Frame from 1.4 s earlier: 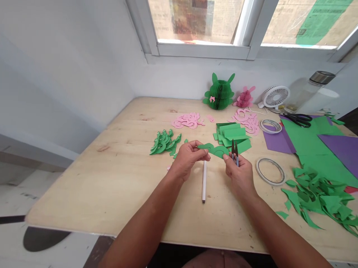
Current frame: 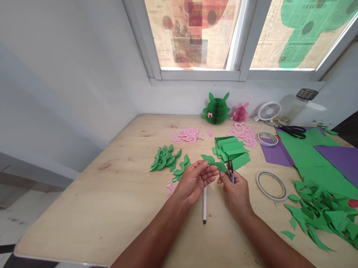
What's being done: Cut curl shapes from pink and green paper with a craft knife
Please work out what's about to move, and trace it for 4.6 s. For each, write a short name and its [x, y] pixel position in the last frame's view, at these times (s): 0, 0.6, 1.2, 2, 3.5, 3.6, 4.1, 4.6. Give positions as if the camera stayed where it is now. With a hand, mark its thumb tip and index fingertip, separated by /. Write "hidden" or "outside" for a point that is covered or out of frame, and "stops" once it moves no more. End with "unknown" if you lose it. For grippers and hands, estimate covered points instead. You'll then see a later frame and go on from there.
small black thread snips: [230, 170] [229, 170] [220, 174] stops
curvy green paper piece: [214, 162] [213, 162] [206, 158] [208, 159] stops
right hand: [219, 171]/[221, 179] [219, 170]/[220, 174] [220, 172]/[212, 181] [216, 172]/[212, 186] [217, 173]/[213, 182] stops

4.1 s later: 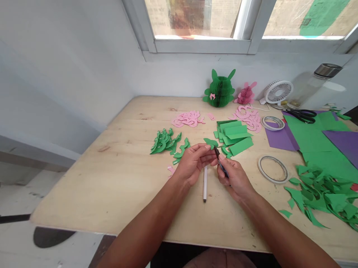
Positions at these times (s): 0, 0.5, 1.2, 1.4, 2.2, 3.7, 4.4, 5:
small black thread snips: [220, 160] [219, 159] [217, 156] [217, 156] stops

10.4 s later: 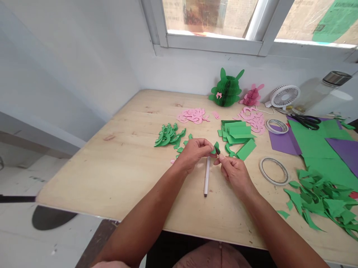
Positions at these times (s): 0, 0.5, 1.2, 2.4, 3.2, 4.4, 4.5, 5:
small black thread snips: [218, 151] [218, 152] [224, 148] [255, 143] [247, 148] [234, 149] [237, 148] [239, 148]
curvy green paper piece: [215, 147] [215, 148] [217, 152] [223, 155] [224, 155] [221, 150] [223, 149] [222, 153]
left hand: [216, 150]/[213, 151] [216, 150]/[212, 152] [214, 145]/[210, 147] [217, 157]/[216, 153] [215, 155]/[221, 148] [220, 147]/[217, 138] [223, 147]/[218, 144] [224, 152]/[217, 154]
right hand: [219, 153]/[215, 166] [219, 153]/[215, 167] [226, 149]/[220, 162] [246, 143]/[242, 144] [240, 145]/[237, 147] [227, 152]/[226, 157] [228, 151]/[228, 155] [230, 149]/[228, 154]

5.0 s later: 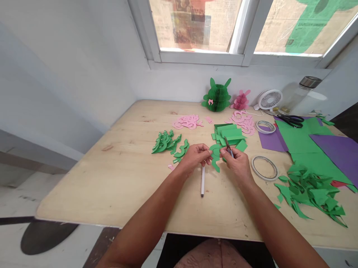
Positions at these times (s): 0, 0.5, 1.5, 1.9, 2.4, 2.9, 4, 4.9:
small black thread snips: [229, 147] [230, 147] [214, 154] [214, 157] [224, 149] [230, 148] [215, 155] [215, 157]
curvy green paper piece: [215, 154] [217, 155] [208, 144] [208, 143] [210, 144] [216, 150] [211, 141] [211, 141]
left hand: [215, 152]/[209, 155] [218, 155]/[214, 157] [209, 148]/[204, 150] [209, 148]/[204, 150] [210, 150]/[206, 151] [215, 154]/[211, 155] [210, 147]/[206, 149] [212, 147]/[206, 149]
right hand: [221, 149]/[220, 154] [222, 149]/[222, 153] [214, 153]/[210, 162] [213, 153]/[215, 169] [217, 151]/[217, 156] [219, 151]/[224, 155] [216, 150]/[212, 163] [215, 151]/[211, 163]

